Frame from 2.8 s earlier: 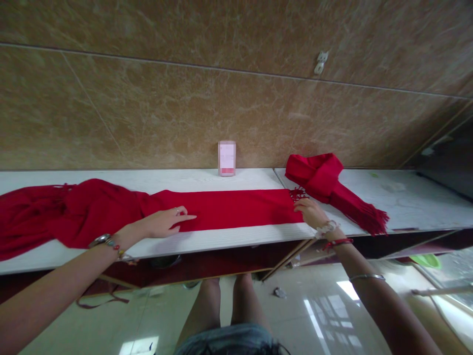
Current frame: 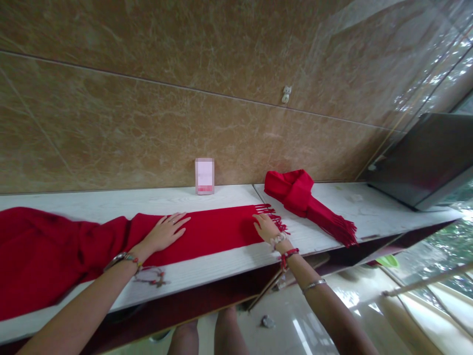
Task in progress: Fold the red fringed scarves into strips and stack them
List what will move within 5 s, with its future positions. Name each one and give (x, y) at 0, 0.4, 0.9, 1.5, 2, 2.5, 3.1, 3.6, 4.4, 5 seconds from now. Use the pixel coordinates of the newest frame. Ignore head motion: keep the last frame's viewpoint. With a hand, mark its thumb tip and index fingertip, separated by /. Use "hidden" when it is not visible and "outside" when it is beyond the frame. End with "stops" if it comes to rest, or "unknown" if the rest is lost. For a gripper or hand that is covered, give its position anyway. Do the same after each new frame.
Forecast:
long red fringed scarf: (132, 242) (132, 242) (132, 242) (132, 242) (132, 242) (132, 242) (132, 242) (83, 253) (77, 253) (76, 254)
left hand: (183, 230)/(189, 220) (184, 229)/(190, 220) (184, 229)/(190, 219) (184, 230)/(191, 219) (185, 231)/(190, 218) (184, 227)/(188, 216) (78, 241)/(84, 227) (37, 254)/(65, 238) (6, 282)/(28, 271) (19, 285)/(46, 280)
right hand: (258, 223)/(254, 216) (283, 221)/(280, 216) (288, 226)/(285, 224) (276, 222)/(273, 213) (216, 220)/(215, 211) (229, 214)/(229, 205) (217, 226)/(214, 216) (226, 223)/(223, 213) (208, 244)/(193, 246) (211, 240)/(196, 242)

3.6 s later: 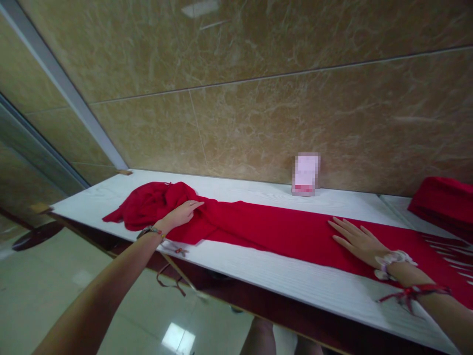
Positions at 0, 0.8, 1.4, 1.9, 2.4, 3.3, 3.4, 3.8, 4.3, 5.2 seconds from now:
long red fringed scarf: (222, 222) (219, 220) (222, 221) (228, 221) (228, 218) (229, 220) (229, 220) (229, 221) (230, 219) (231, 217)
left hand: (192, 211)/(203, 205) (182, 223)/(188, 220) (187, 227)/(195, 229) (228, 244)/(237, 229) (248, 232)/(256, 230) (227, 235)/(241, 237) (227, 235)/(242, 236) (212, 231)/(225, 230) (211, 230)/(222, 230) (212, 229)/(219, 229)
right hand: (332, 237)/(325, 223) (310, 256)/(289, 248) (315, 252)/(294, 246) (320, 241)/(299, 235) (321, 238)/(310, 234) (400, 273)/(360, 252) (387, 270)/(353, 251) (287, 247)/(272, 242) (255, 236)/(254, 238) (255, 233)/(255, 234)

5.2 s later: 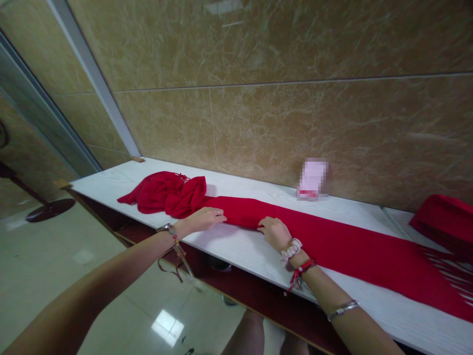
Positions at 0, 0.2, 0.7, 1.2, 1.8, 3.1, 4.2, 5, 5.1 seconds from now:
long red fringed scarf: (236, 211) (236, 215) (236, 217) (238, 216) (238, 216) (238, 216) (238, 217) (274, 225) (279, 226)
left hand: (218, 220)/(224, 221) (216, 224)/(224, 227) (220, 231)/(233, 227) (229, 223)/(238, 215) (230, 219)/(235, 216) (292, 219)/(294, 211) (299, 217)/(296, 215) (356, 206)/(346, 205) (369, 207)/(359, 206)
right hand: (258, 228)/(258, 229) (258, 236)/(255, 237) (260, 241)/(249, 240) (259, 244)/(246, 240) (260, 245)/(247, 240) (324, 233)/(322, 220) (316, 256)/(308, 254) (374, 259)/(355, 246) (391, 262)/(367, 248)

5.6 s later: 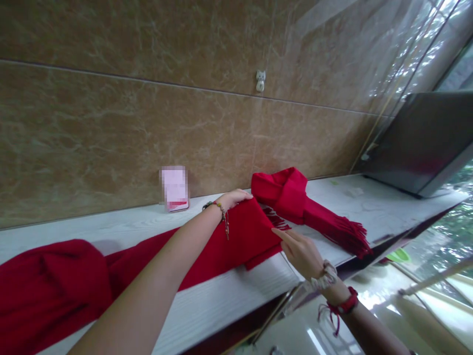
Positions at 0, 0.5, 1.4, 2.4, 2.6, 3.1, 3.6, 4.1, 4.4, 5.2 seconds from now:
long red fringed scarf: (152, 264) (157, 263) (119, 286) (116, 293) (116, 291) (113, 289) (113, 289) (113, 289) (81, 293) (55, 307)
right hand: (284, 239)/(269, 231) (284, 249)/(264, 238) (274, 246)/(255, 240) (278, 257)/(259, 256) (270, 252)/(259, 250) (239, 238)/(237, 224) (238, 237)/(237, 223) (231, 232)/(231, 219) (173, 260)/(170, 239) (160, 273)/(153, 259)

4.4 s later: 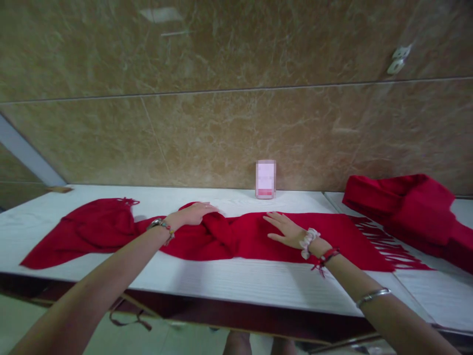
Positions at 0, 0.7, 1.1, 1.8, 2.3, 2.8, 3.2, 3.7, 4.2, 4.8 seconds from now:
long red fringed scarf: (218, 235) (214, 237) (222, 234) (228, 231) (227, 240) (230, 238) (230, 237) (231, 237) (225, 230) (226, 240)
left hand: (201, 215)/(218, 213) (188, 256)/(198, 243) (205, 243)/(216, 245) (217, 241)/(224, 246) (230, 225)/(236, 224) (231, 222)/(234, 217) (225, 222)/(227, 217) (218, 241)/(225, 228) (210, 250)/(215, 247) (208, 259)/(219, 255)
right hand: (268, 237)/(263, 219) (262, 242)/(254, 230) (260, 257)/(249, 249) (262, 241)/(257, 245) (268, 257)/(263, 261) (265, 255)/(257, 259) (266, 254)/(256, 256) (243, 250)/(241, 255) (242, 241)/(239, 244) (239, 252)/(239, 256)

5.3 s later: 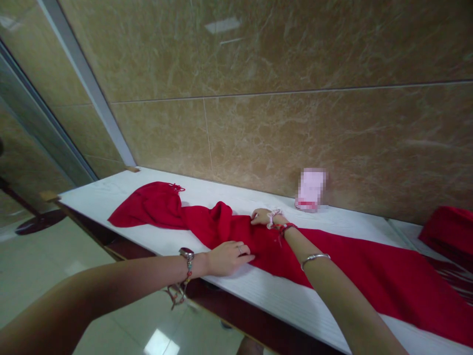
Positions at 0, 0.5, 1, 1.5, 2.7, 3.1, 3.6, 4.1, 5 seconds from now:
left hand: (243, 262)/(254, 257) (245, 261)/(254, 258) (245, 264)/(252, 261) (246, 263)/(254, 262) (245, 264)/(253, 263) (244, 264)/(253, 263) (245, 266)/(261, 264) (249, 268)/(262, 258) (272, 241)/(274, 228)
right hand: (247, 221)/(249, 221) (248, 218)/(246, 217) (244, 207)/(242, 206) (251, 217)/(247, 210) (253, 217)/(250, 213) (251, 213)/(249, 208) (255, 217)/(256, 215) (267, 222)/(263, 212) (289, 243)/(284, 229)

